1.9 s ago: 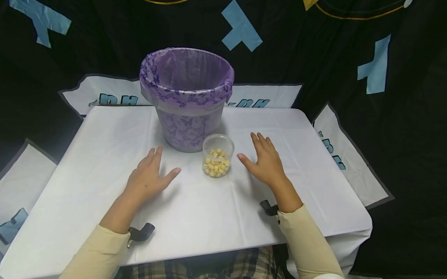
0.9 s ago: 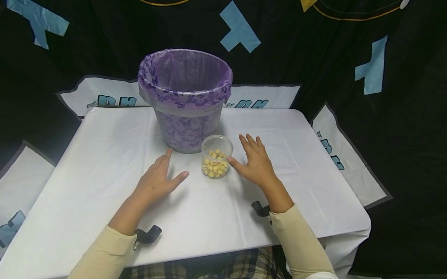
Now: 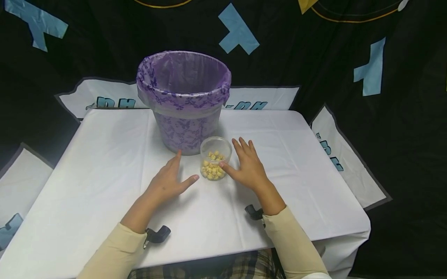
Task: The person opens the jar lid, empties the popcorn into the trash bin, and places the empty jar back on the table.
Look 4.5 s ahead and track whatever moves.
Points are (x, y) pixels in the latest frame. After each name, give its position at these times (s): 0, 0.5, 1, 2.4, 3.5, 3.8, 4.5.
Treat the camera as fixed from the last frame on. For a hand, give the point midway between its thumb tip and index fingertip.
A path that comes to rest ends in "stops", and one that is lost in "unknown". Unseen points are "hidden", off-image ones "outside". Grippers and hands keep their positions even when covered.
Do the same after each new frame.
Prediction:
clear plastic jar: (214, 160) (214, 160) (214, 160) (212, 161) (210, 162) (207, 162) (203, 164)
right hand: (222, 152) (217, 150) (213, 151) (208, 151) stops

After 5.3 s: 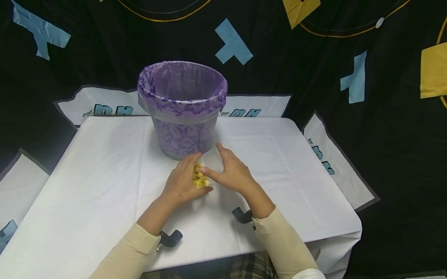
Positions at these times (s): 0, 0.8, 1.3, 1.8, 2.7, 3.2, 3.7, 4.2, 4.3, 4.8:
clear plastic jar: (200, 172) (199, 176) (197, 177) (199, 177) (199, 179) (197, 183) (199, 178) stops
clear round jar lid: (213, 163) (213, 169) (212, 172) (213, 173) (214, 176) (213, 181) (215, 173) stops
left hand: (201, 170) (200, 175) (200, 178) (200, 179) (202, 178) (201, 182) (202, 176) stops
right hand: (205, 155) (201, 166) (200, 169) (200, 171) (199, 175) (199, 182) (204, 170) stops

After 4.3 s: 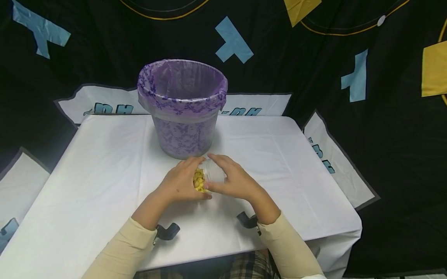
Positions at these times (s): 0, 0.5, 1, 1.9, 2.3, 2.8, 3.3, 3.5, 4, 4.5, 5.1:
clear plastic jar: (200, 177) (200, 177) (200, 176) (201, 177) (201, 178) (201, 179) (201, 175) (198, 170) (190, 163) stops
clear round jar lid: (217, 171) (217, 174) (216, 170) (217, 170) (218, 173) (219, 175) (225, 171) (230, 171) (237, 167) (241, 164) (241, 165)
left hand: (203, 176) (203, 175) (204, 176) (204, 176) (204, 178) (204, 179) (199, 174) (194, 168) (185, 161) stops
right hand: (202, 169) (202, 170) (207, 164) (208, 165) (206, 171) (208, 174) (216, 169) (220, 167) (225, 164) (228, 161) (233, 162)

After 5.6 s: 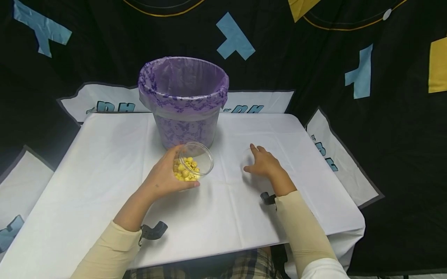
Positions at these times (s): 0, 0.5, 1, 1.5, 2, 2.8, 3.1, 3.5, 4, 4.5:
right hand: (242, 155) (247, 155) (247, 158) (246, 159) (247, 145) (246, 117) (238, 107) (229, 96) (219, 83) (211, 81)

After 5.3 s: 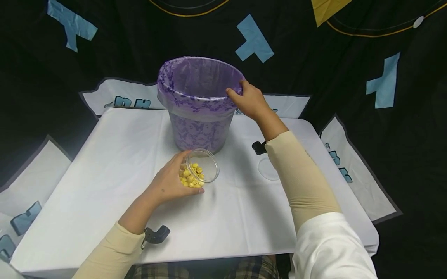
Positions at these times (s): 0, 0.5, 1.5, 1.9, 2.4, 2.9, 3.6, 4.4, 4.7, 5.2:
clear plastic jar: (197, 169) (195, 169) (169, 161) (151, 143) (136, 114) (142, 90) (156, 67) (177, 61) (178, 62) (185, 60)

